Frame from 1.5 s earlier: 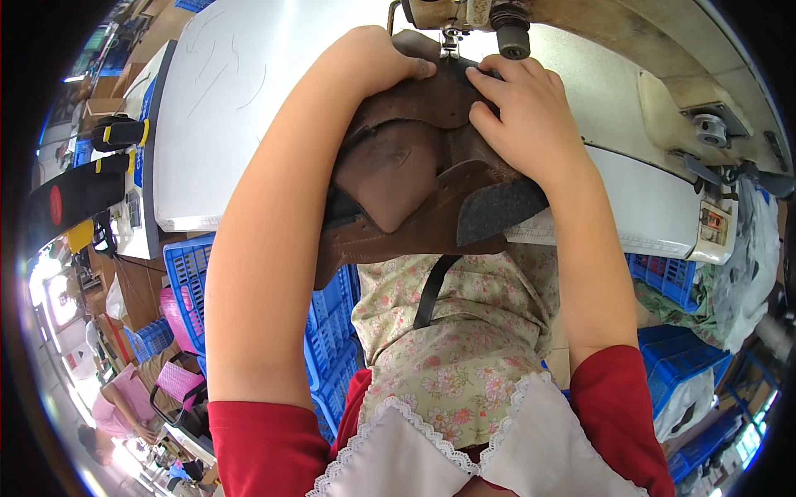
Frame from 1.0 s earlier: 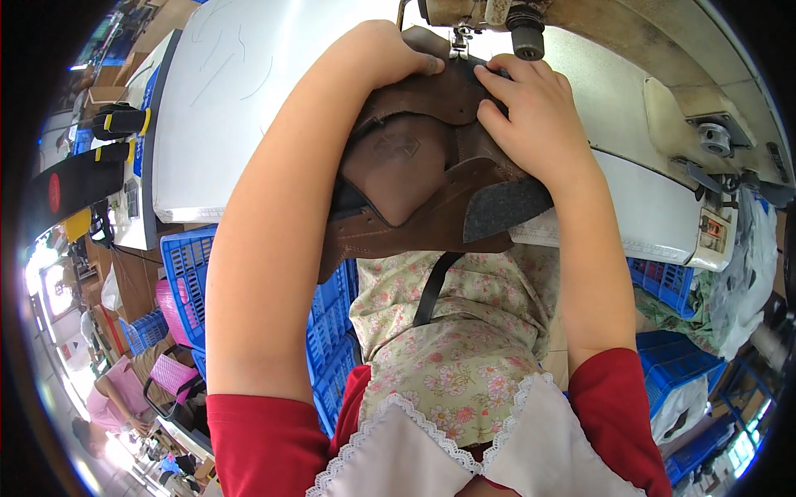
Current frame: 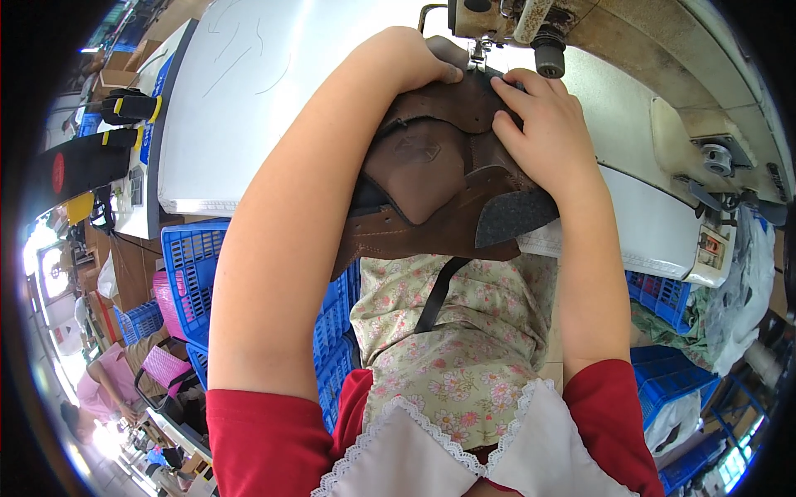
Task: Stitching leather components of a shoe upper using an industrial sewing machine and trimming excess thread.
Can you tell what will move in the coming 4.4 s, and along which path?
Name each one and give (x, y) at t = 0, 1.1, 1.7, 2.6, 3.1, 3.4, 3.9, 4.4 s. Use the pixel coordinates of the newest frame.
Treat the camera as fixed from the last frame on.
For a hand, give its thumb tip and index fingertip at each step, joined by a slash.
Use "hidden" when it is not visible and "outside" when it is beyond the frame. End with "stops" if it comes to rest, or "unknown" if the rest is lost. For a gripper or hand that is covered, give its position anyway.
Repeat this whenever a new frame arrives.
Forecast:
brown leather shoe upper: (442, 168) (439, 166) (435, 164) (435, 138) (421, 129) (416, 118) (416, 105) (393, 97)
left hand: (465, 83)/(415, 64) (464, 84)/(409, 67) (453, 97)/(408, 66) (443, 78)/(429, 46) (454, 73)/(419, 40) (451, 69)/(445, 44) (416, 48)/(394, 35) (493, 157)/(503, 109)
right hand: (505, 112)/(500, 86) (506, 113)/(501, 88) (504, 115)/(504, 91) (506, 104)/(506, 89) (494, 104)/(499, 88) (487, 107)/(497, 86) (530, 107)/(535, 89) (526, 104)/(517, 86)

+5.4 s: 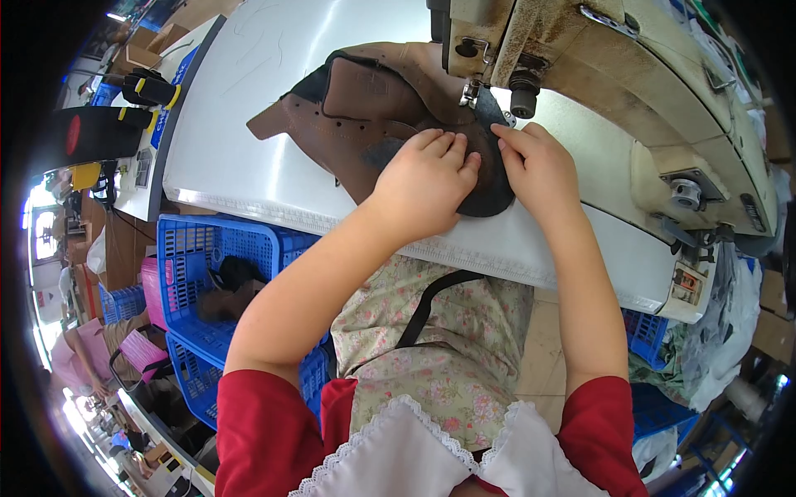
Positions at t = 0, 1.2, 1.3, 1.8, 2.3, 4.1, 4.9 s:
brown leather shoe upper: (386, 122) (392, 85) (391, 84) (393, 84) (390, 81) (399, 63) (404, 64)
left hand: (445, 199)/(474, 154) (418, 166)/(458, 137) (417, 164)/(457, 136) (419, 171)/(459, 148) (408, 171)/(449, 151) (400, 134)/(444, 122) (401, 134)/(444, 122)
right hand: (504, 143)/(497, 131) (490, 138)/(488, 127) (489, 138)/(487, 125) (485, 144)/(484, 125) (480, 147)/(486, 126) (480, 130)/(487, 115) (481, 128)/(488, 122)

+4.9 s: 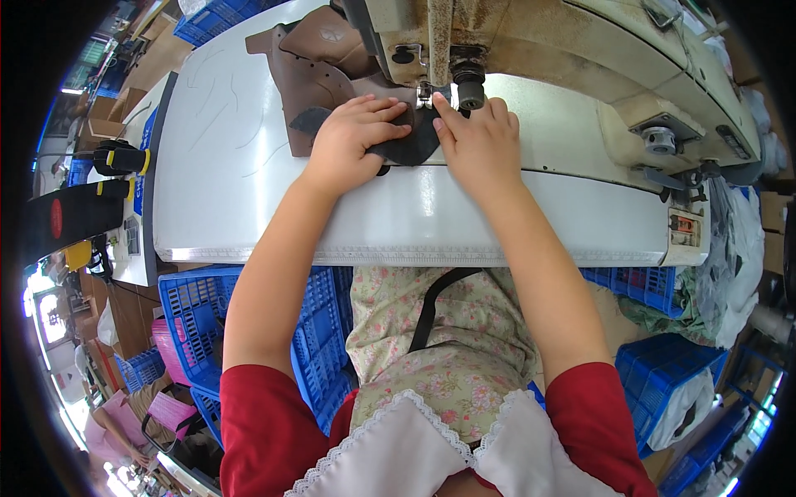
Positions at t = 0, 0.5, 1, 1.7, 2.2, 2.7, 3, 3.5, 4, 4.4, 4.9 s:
brown leather shoe upper: (351, 81) (346, 79) (346, 79) (334, 85) (338, 79) (356, 78) (333, 95) (329, 95) (333, 101) (324, 97) (325, 104)
orange-handled thread snips: (684, 226) (684, 226) (684, 226) (684, 226) (684, 226) (684, 226) (684, 226) (677, 225) (575, 254) (379, 115) (469, 129)
gray sewing machine handwheel: hidden hidden hidden (763, 155) (748, 152) (753, 166) (762, 160) (762, 160) (762, 160) (762, 160) hidden
right hand: (441, 124)/(446, 117) (441, 125)/(449, 122) (441, 126)/(447, 120) (703, 161)/(698, 143) (738, 182)/(727, 163) (741, 105)/(747, 118) (742, 191)/(738, 184) (669, 232)/(676, 226) (593, 214)/(572, 202) (367, 117)/(434, 42) (446, 118)/(450, 82)

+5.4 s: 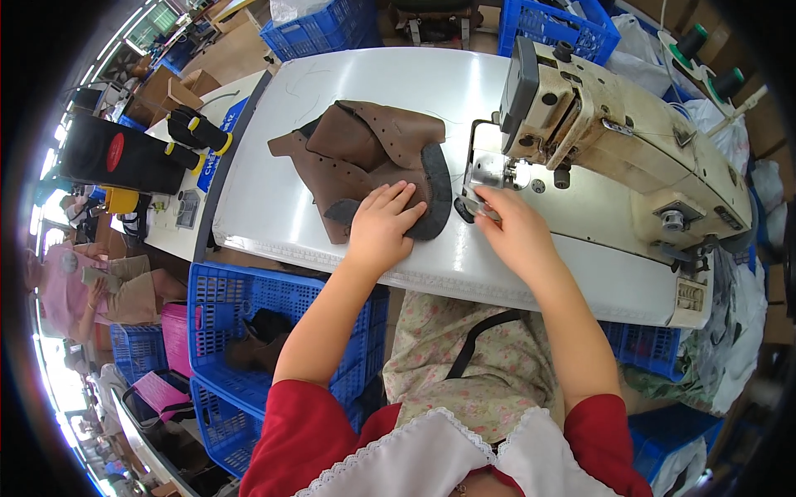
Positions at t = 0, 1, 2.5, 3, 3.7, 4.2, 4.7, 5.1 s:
brown leather shoe upper: (371, 168) (370, 168) (377, 165) (348, 149) (353, 145) (291, 148) (359, 189) (351, 209)
orange-handled thread snips: (480, 207) (448, 185) (485, 178) (472, 183) (445, 156) (687, 286) (689, 297) (689, 297)
left hand: (402, 230)/(423, 205) (407, 233)/(429, 204) (396, 217)/(414, 184) (347, 206)/(358, 174) (348, 191)/(353, 167) (243, 178)/(240, 168) (357, 246)/(339, 215) (442, 285)/(383, 212)
right hand: (481, 217)/(483, 197) (450, 197)/(454, 187) (486, 194)/(489, 187) (471, 200)/(477, 183) (443, 172)/(447, 163) (679, 291)/(682, 283) (556, 284)/(558, 243) (398, 294)/(392, 212)

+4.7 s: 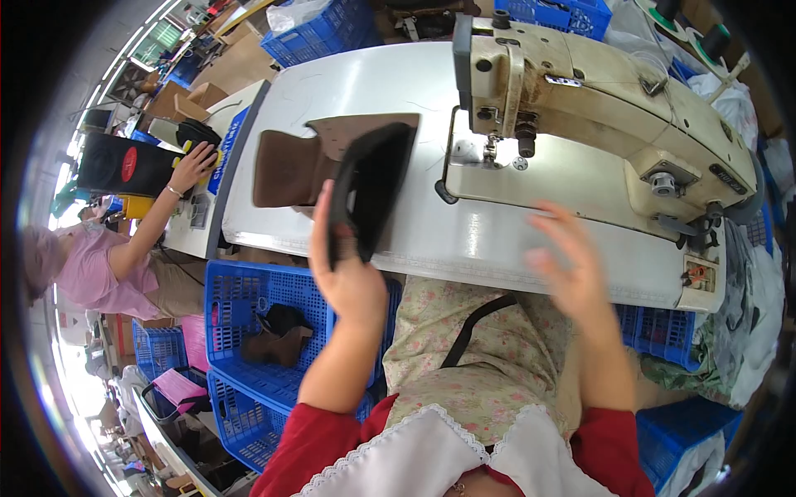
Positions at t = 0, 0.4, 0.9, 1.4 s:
brown leather shoe upper: (342, 174) (326, 189) (349, 300) (361, 305)
left hand: (343, 227)/(325, 199) (416, 259)/(357, 191) (348, 274)/(309, 168) (352, 266)/(348, 206)
right hand: (545, 261)/(545, 217) (364, 264)/(367, 191) (371, 249)/(353, 232) (409, 289)/(398, 275)

